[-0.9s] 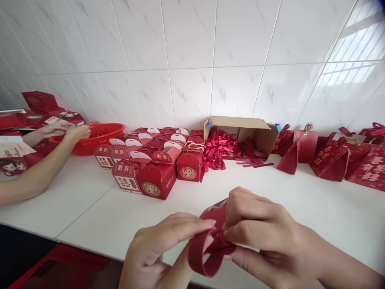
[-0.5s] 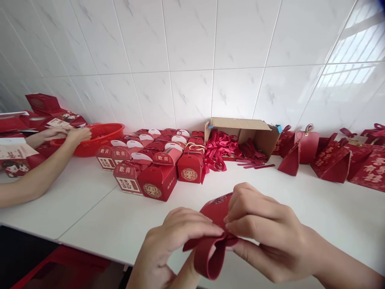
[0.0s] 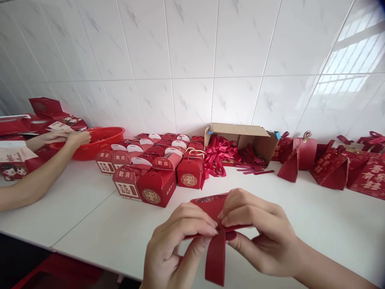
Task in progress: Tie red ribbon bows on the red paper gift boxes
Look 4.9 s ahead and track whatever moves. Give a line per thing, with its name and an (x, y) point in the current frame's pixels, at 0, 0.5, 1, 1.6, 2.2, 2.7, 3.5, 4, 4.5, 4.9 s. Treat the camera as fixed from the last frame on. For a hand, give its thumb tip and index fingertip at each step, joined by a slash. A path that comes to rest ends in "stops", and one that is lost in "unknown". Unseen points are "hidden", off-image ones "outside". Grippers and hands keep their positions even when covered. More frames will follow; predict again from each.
red triangular gift box with strap handle: (214, 219) (213, 213) (202, 222) (201, 230) (238, 217) (350, 184) (350, 184) hidden hidden hidden
red cube gift box with gold emblem and petal flaps: (156, 186) (156, 186) (156, 186) (156, 186) (156, 186) (156, 186) (182, 200) (206, 213) (195, 215) (199, 216)
long red satin ribbon: hidden hidden hidden hidden hidden hidden hidden (212, 175) (223, 199) (241, 238)
left hand: (208, 236)/(220, 242) (210, 244)/(220, 249) (200, 226)/(193, 217) (201, 211)/(192, 202) (194, 195)/(183, 183) (154, 188)/(135, 182) (174, 212)/(171, 191) (205, 220)/(193, 193) (189, 220)/(190, 193) (192, 209)/(198, 195)
right hand: (228, 236)/(225, 235) (231, 237)/(222, 241) (213, 226)/(210, 213) (213, 211)/(214, 212) (251, 222)/(249, 198) (290, 186)/(306, 170) (211, 194)/(203, 191) (216, 180)/(216, 183) unknown

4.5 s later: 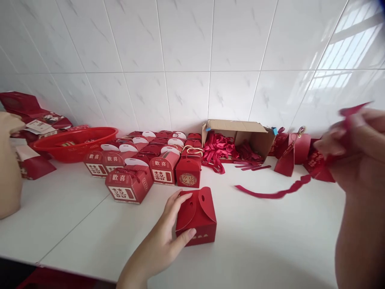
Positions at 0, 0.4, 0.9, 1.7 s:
red cube gift box with gold emblem and petal flaps: (197, 217) (202, 218) (209, 228) (213, 235)
long red satin ribbon: (225, 198) (248, 240) (251, 243) (248, 236)
left hand: (192, 223)/(191, 195) (194, 212)/(200, 196) (201, 219)/(209, 204) (198, 207)/(205, 210)

